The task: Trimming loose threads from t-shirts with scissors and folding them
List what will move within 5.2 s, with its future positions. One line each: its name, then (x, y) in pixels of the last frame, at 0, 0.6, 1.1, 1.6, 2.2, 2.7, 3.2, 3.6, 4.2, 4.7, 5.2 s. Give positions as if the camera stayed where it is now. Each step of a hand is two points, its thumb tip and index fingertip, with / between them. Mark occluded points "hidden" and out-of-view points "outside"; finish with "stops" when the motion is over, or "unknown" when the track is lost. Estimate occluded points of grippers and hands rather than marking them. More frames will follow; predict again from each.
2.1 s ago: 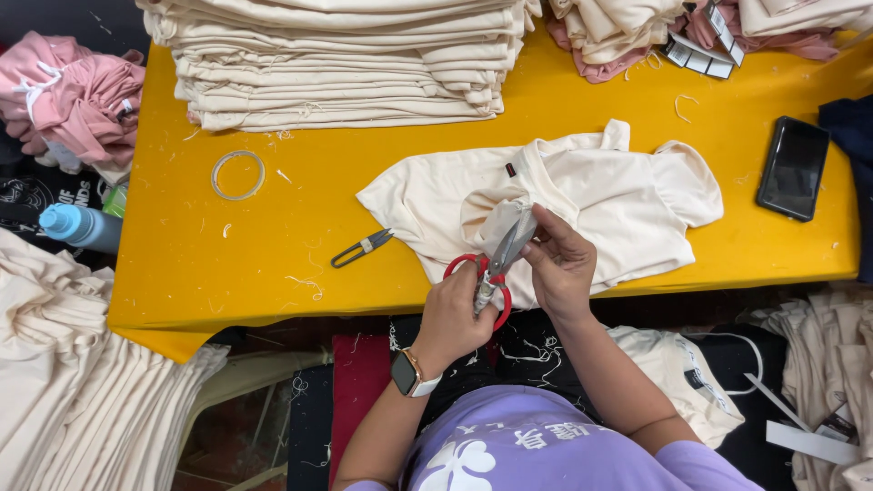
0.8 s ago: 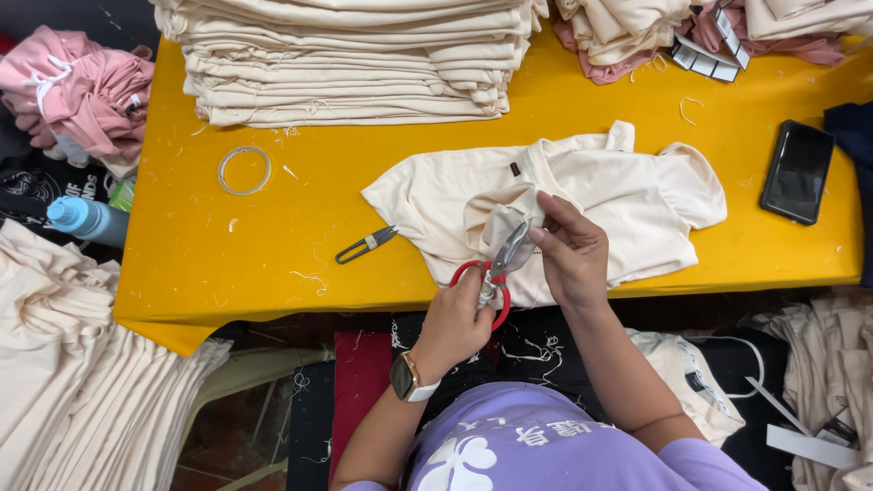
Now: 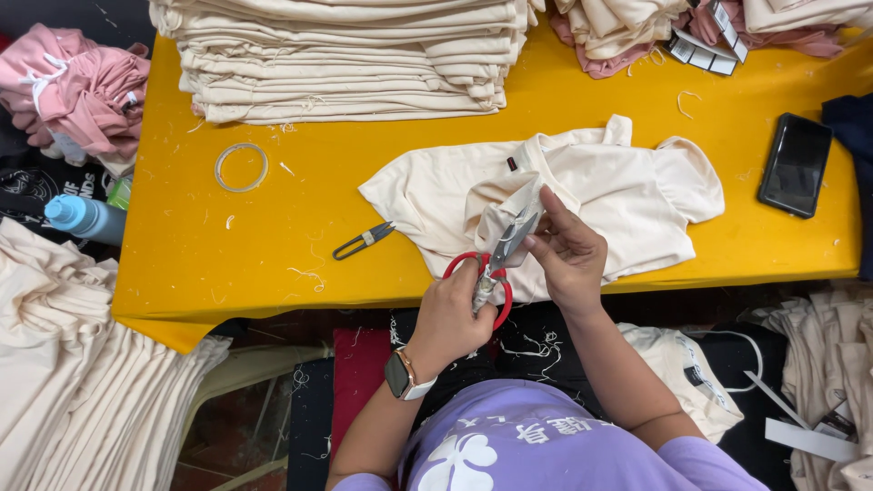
left hand: (485, 302)/(482, 280) (491, 305)/(487, 285) (490, 303)/(488, 284) (487, 311)/(485, 290) (490, 311)/(486, 293) (493, 314)/(491, 296) (496, 312)/(493, 295) (502, 312)/(495, 297) (501, 314)/(492, 302) (495, 317)/(491, 303) (497, 316)/(497, 298)
right hand: (524, 239)/(549, 191) (526, 240)/(549, 196) (518, 243)/(543, 195) (514, 248)/(537, 199) (521, 247)/(540, 205) (527, 247)/(544, 214) (527, 251)/(545, 214) (527, 251)/(548, 204) (527, 251)/(542, 208) stops

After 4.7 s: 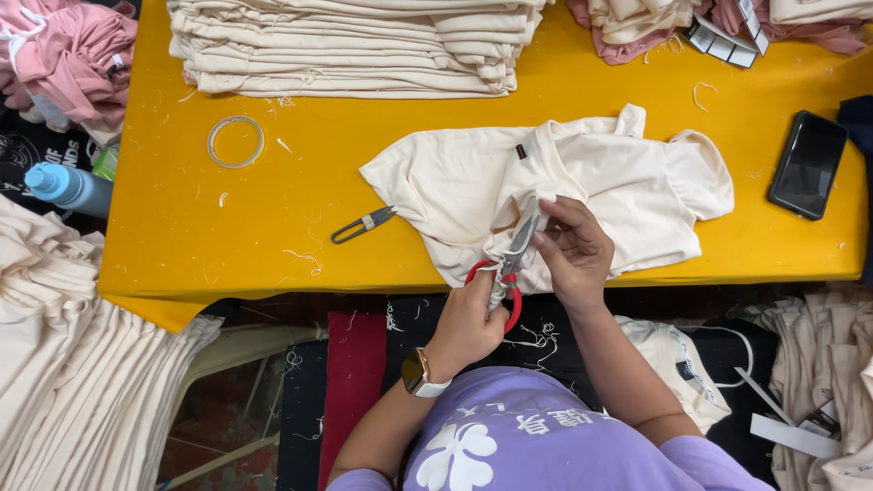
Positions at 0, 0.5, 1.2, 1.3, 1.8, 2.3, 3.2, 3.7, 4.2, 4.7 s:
red-handled scissors: (509, 265) (511, 263) (514, 261) (514, 261) (514, 258) (513, 258) (473, 241) (484, 245) (497, 272) (503, 267)
left hand: (498, 307)/(494, 293) (499, 307)/(500, 288) (506, 302)/(506, 285) (504, 304)/(505, 286) (508, 299)/(505, 280) (506, 295)/(507, 275) (510, 264)/(493, 249) (509, 268)/(499, 251) (488, 302)/(483, 287) (492, 300)/(491, 283)
right hand: (540, 237)/(553, 203) (539, 238)/(554, 201) (541, 239)/(558, 199) (546, 234)/(558, 202) (535, 240)/(556, 195) (529, 245)/(554, 195) (581, 229)/(625, 152) (529, 237)/(544, 193) (536, 238)/(559, 189) (534, 242)/(555, 193)

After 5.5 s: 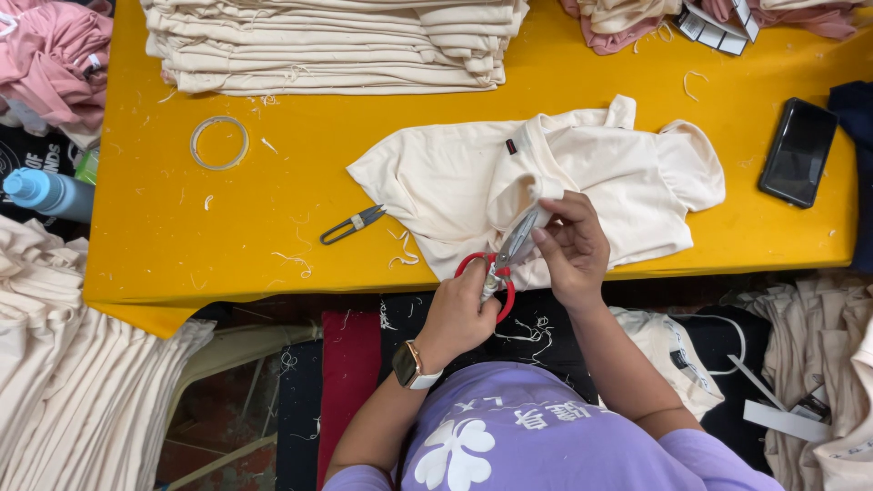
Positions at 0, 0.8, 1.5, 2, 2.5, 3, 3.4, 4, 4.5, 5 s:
red-handled scissors: (498, 265) (506, 262) (512, 258) (511, 261) (514, 259) (514, 254) (480, 242) (481, 264) (483, 268) (456, 268)
left hand: (488, 299)/(486, 284) (498, 300)/(493, 285) (503, 299)/(499, 282) (501, 300)/(503, 284) (508, 300)/(505, 281) (510, 295)/(508, 275) (520, 266)/(497, 239) (511, 289)/(498, 271) (514, 296)/(499, 278) (495, 273)/(481, 263)
right hand: (540, 229)/(548, 200) (539, 233)/(557, 191) (542, 230)/(560, 192) (544, 231)/(555, 198) (536, 242)/(556, 194) (530, 245)/(552, 194) (522, 258)/(550, 197) (580, 230)/(614, 140) (570, 236)/(598, 156) (540, 258)/(578, 187)

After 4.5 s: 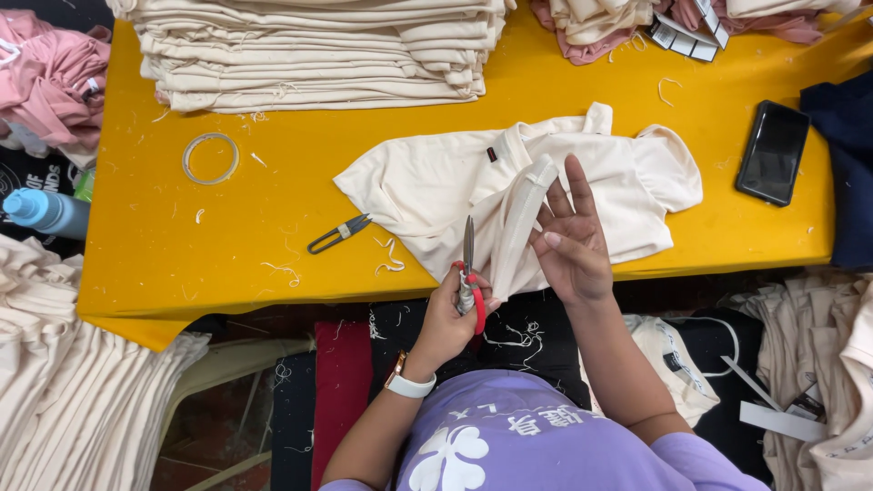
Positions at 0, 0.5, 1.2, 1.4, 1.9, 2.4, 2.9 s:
red-handled scissors: (469, 276) (439, 275) (479, 272) (468, 254) (427, 245) (419, 282) (430, 280)
left hand: (499, 302)/(485, 285) (477, 279)/(463, 270) (504, 269)/(492, 272) (494, 263)/(483, 255) (467, 255)/(457, 243) (387, 316)/(400, 285) (397, 309)/(413, 281)
right hand: (549, 241)/(573, 164) (521, 263)/(555, 194) (506, 273)/(527, 218) (502, 273)/(525, 217) (498, 269)/(517, 219) (492, 266)/(511, 216) (490, 266)/(507, 219)

